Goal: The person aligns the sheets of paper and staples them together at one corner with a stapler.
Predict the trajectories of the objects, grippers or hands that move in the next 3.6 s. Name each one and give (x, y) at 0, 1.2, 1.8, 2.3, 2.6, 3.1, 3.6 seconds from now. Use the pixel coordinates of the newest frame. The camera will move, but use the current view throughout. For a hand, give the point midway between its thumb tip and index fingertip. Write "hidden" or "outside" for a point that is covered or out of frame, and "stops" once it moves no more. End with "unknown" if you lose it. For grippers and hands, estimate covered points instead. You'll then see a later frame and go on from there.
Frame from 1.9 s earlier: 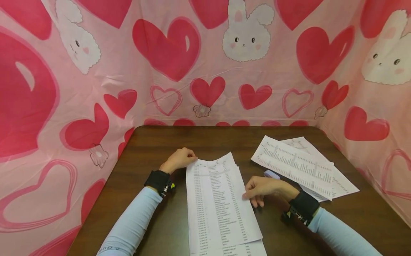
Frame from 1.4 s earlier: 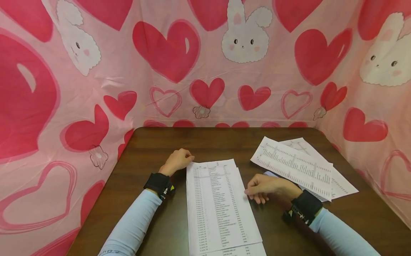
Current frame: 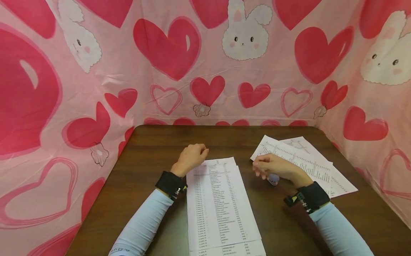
left hand: (204, 153) (228, 151) (238, 151) (241, 156) (243, 157) (244, 158) (247, 159)
right hand: (253, 169) (275, 158) (284, 151) (288, 149) (290, 148) (296, 150) (302, 151)

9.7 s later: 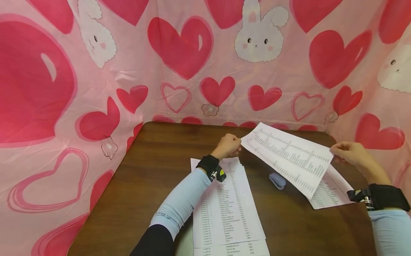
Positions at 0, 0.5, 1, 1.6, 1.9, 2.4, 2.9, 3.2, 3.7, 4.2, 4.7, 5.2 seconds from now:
printed white paper sheet: (288, 157) (283, 151) (279, 146) (271, 147) (269, 145) (267, 146) (265, 149) (261, 153) (256, 156) (252, 159) (248, 161) (243, 164)
left hand: (238, 144) (232, 139) (229, 135) (222, 135) (220, 135) (217, 135) (214, 136) (212, 136) (209, 135) (205, 134) (202, 135) (199, 135)
right hand: (330, 150) (327, 151) (325, 151) (315, 154) (313, 154) (303, 152) (295, 153) (291, 156) (289, 161) (285, 167) (283, 171) (278, 176)

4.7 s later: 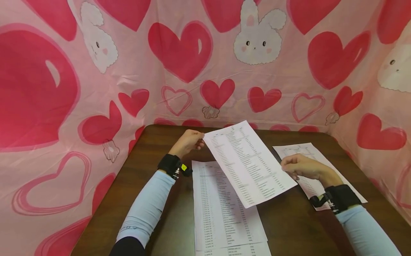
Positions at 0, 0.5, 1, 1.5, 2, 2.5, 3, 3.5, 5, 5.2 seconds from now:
printed white paper sheet: (248, 162) (244, 165) (240, 167) (238, 170) (233, 174) (229, 176) (227, 179) (226, 184) (225, 192) (225, 193)
left hand: (203, 137) (199, 137) (197, 137) (196, 137) (194, 138) (192, 141) (191, 143) (191, 147) (191, 155) (191, 156)
right hand: (283, 172) (279, 177) (276, 181) (274, 185) (268, 192) (262, 197) (261, 201) (260, 205) (261, 214) (260, 214)

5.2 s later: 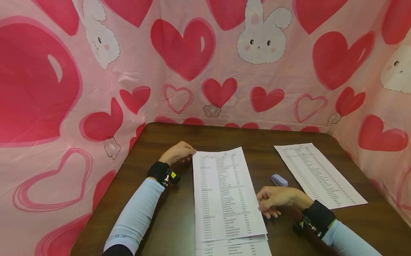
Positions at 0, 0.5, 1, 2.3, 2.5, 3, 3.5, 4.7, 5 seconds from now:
printed white paper sheet: (227, 193) (227, 196) (227, 199) stops
left hand: (193, 155) (193, 157) (194, 159) (194, 160) (193, 160) (193, 154) (200, 152) (226, 156) (231, 160)
right hand: (262, 214) (262, 215) (262, 217) (262, 219) (261, 219) (259, 213) (261, 198) (285, 171) (292, 168)

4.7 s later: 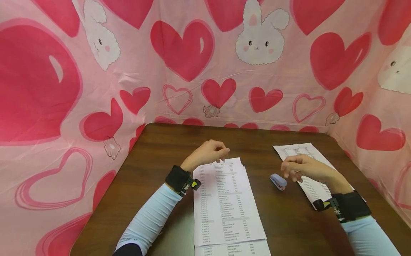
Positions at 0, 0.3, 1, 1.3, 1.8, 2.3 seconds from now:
left hand: (225, 155) (230, 159) (241, 168) (247, 172) (255, 174) (264, 178)
right hand: (284, 171) (290, 168) (302, 163) (304, 162) (308, 162) (311, 162)

